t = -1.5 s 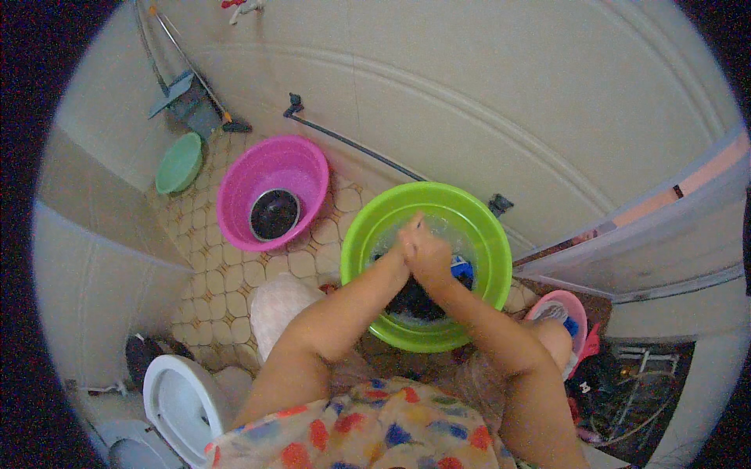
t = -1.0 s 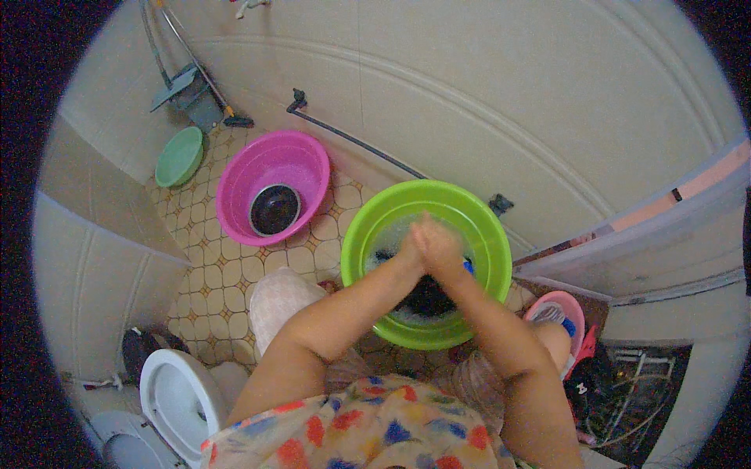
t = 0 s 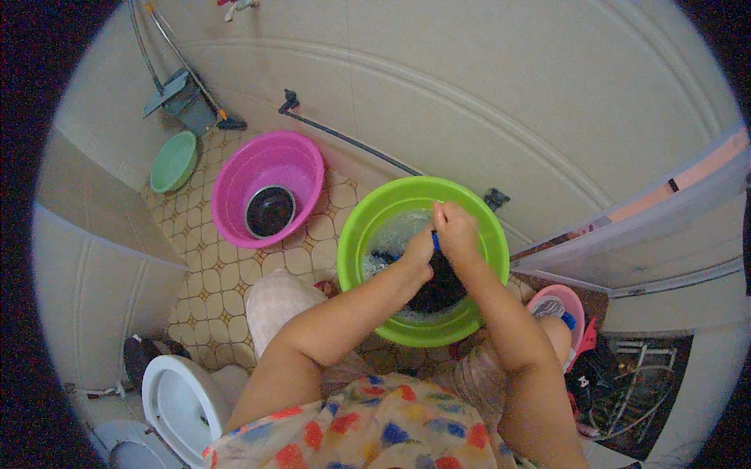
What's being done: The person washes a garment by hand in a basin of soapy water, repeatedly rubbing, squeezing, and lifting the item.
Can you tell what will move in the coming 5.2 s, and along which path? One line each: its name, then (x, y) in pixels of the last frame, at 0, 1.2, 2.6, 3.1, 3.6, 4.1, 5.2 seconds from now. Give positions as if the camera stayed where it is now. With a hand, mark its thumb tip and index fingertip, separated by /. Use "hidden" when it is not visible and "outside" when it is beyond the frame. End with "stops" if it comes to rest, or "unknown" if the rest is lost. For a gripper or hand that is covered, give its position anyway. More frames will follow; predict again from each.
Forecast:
black garment with blue and grey trim: (434, 279) (439, 279) (413, 252) (422, 259) (421, 269) (419, 274) (436, 267)
left hand: (436, 221)/(450, 224) (435, 219)/(452, 224) (393, 175)/(412, 184) (406, 230)/(389, 203) (404, 237)/(402, 224) (417, 211)/(426, 216) (444, 215)/(451, 226)
right hand: (434, 208)/(439, 214) (428, 217)/(435, 216) (428, 235)/(420, 242) (431, 223)/(441, 208) (431, 230)/(437, 220) (396, 242)/(404, 242) (444, 210)/(449, 216)

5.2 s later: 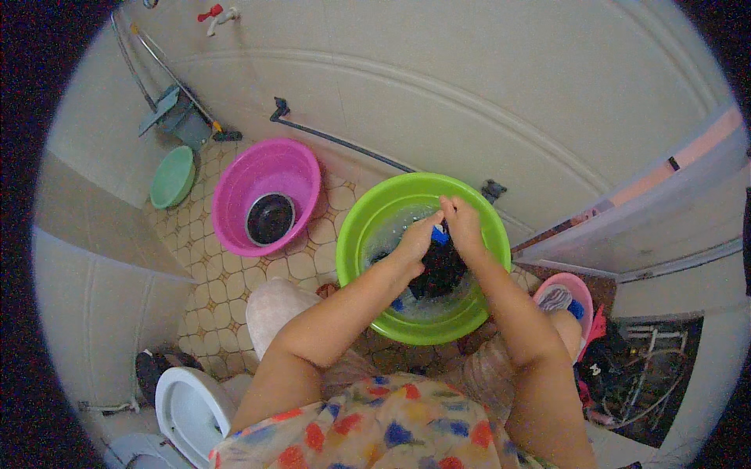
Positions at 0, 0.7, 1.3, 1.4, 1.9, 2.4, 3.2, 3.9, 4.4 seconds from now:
black garment with blue and grey trim: (437, 263) (421, 241) (425, 260) (420, 266) (433, 258) (420, 278) (428, 278) (423, 282) (435, 273)
left hand: (440, 210)/(449, 221) (414, 211)/(428, 217) (413, 216)/(422, 219) (419, 226)/(423, 226) (410, 214)/(408, 197) (408, 237)/(408, 226) (420, 210)/(436, 218) (416, 208)/(429, 214) (428, 207)/(440, 212)
right hand: (441, 205)/(447, 211) (430, 269)/(417, 239) (434, 285)/(426, 267) (432, 299)/(426, 283) (449, 229)/(445, 215) (427, 245)/(438, 232) (420, 221)/(423, 221) (414, 226)/(417, 227) (431, 212)/(430, 216)

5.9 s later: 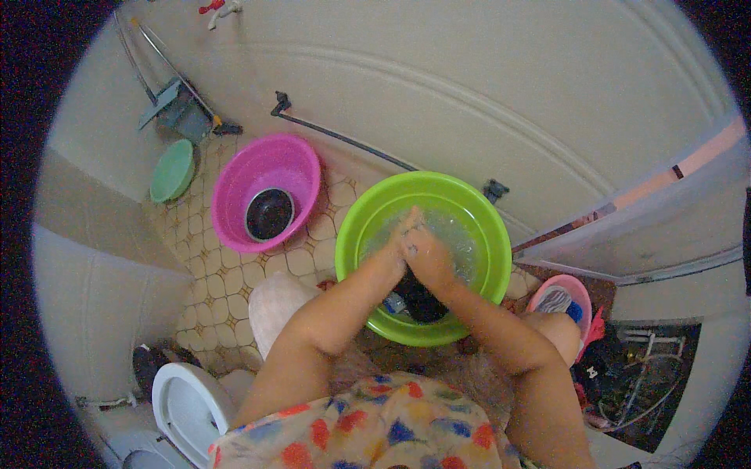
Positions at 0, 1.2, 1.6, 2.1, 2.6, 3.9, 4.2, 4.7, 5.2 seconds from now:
black garment with blue and grey trim: (418, 291) (424, 266) (430, 273) (429, 278) (435, 276) (429, 279) (432, 276) (431, 272) (423, 260)
left hand: (414, 210)/(428, 217) (413, 225)/(414, 209) (421, 217)/(418, 219) (421, 209)/(436, 215) (431, 214)/(443, 222) (425, 214)/(434, 220) (430, 214)/(440, 223) (421, 213)/(433, 220) (421, 218)/(424, 206)
right hand: (405, 244)/(410, 242) (434, 231)/(443, 218) (437, 229)/(449, 220) (423, 216)/(429, 216) (436, 209)/(440, 210) (427, 210)/(433, 224) (435, 207)/(436, 216) (432, 212)/(435, 214) (444, 217)/(443, 213)

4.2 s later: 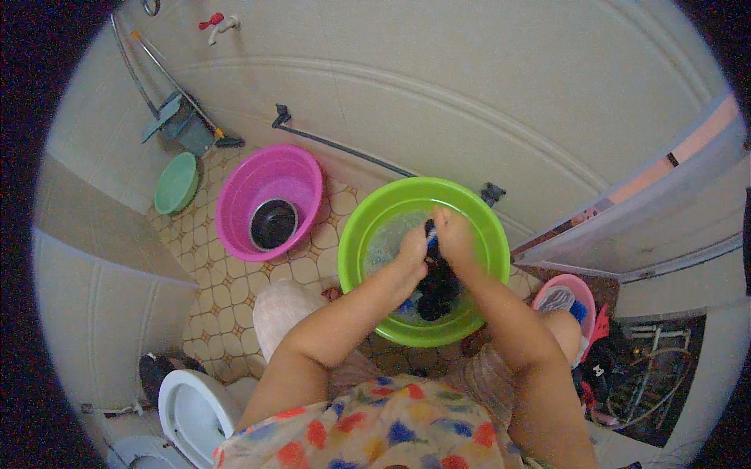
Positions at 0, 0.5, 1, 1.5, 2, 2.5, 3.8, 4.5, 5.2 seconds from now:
black garment with blue and grey trim: (435, 279) (434, 276) (426, 264) (412, 251) (423, 278) (421, 281) (435, 270) (423, 276) (424, 280)
left hand: (432, 219)/(442, 227) (423, 218)/(435, 224) (423, 223)/(425, 211) (383, 177)/(389, 185) (405, 248)/(408, 225) (408, 210)/(419, 217) (419, 207)/(425, 217) (406, 232)/(396, 226) (412, 215)/(420, 219)
right hand: (436, 211)/(438, 220) (434, 216)/(437, 218) (446, 221)/(445, 217) (435, 237)/(428, 245) (422, 249)/(432, 230) (406, 233)/(413, 230) (437, 212)/(440, 205) (431, 229)/(438, 221) (400, 232)/(408, 230)

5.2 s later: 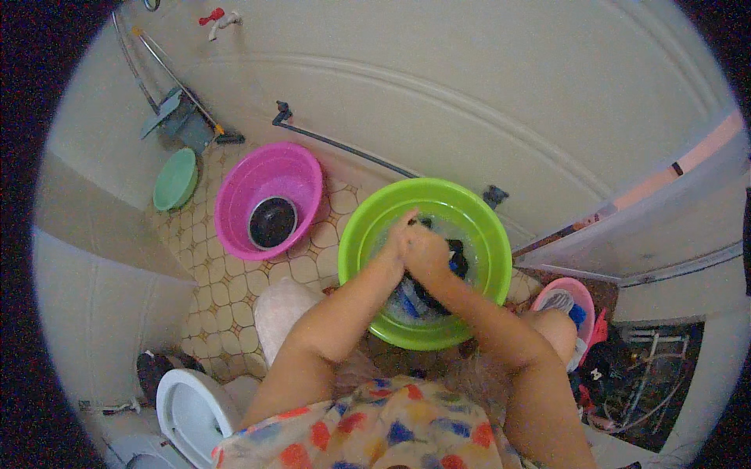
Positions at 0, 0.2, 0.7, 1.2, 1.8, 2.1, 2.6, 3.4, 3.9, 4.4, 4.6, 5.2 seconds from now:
left hand: (416, 216)/(425, 220) (440, 222)/(448, 224) (438, 221)/(448, 224) (419, 208)/(423, 212) (414, 228)/(413, 204) (408, 243)/(415, 229) (411, 208)/(420, 210) (426, 213)/(432, 217) (430, 229)/(416, 221) (437, 220)/(446, 227) (432, 222)/(441, 229) (434, 232)/(446, 235)
right hand: (405, 233)/(413, 231) (435, 220)/(440, 222) (438, 215)/(441, 220) (416, 260)/(407, 261) (428, 229)/(439, 214) (430, 256)/(438, 232) (401, 243)/(410, 242) (439, 222)/(443, 224) (442, 232)/(451, 223) (433, 225)/(439, 231) (423, 232)/(429, 238) (425, 245)/(430, 247)

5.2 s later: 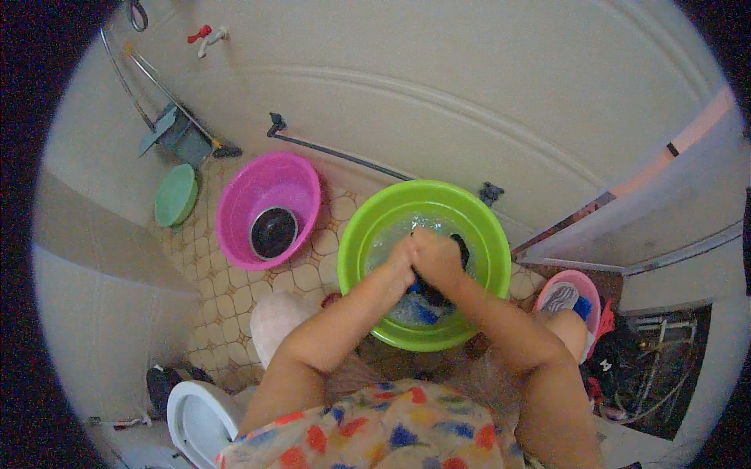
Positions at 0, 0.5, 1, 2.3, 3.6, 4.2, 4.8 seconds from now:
black garment with blue and grey trim: (428, 288) (420, 270) (420, 260) (416, 270) (415, 290) (421, 288) (419, 264)
left hand: (424, 231)/(437, 233) (407, 223)/(414, 223) (408, 213)/(416, 211) (393, 225)/(385, 216) (413, 226)/(426, 230) (414, 227)/(425, 236) (404, 211)/(412, 221)
right hand: (415, 245)/(420, 247) (438, 210)/(429, 226) (434, 231)/(428, 238) (431, 238)/(443, 220) (405, 239)/(413, 245) (419, 227)/(419, 232) (437, 220)/(435, 212)

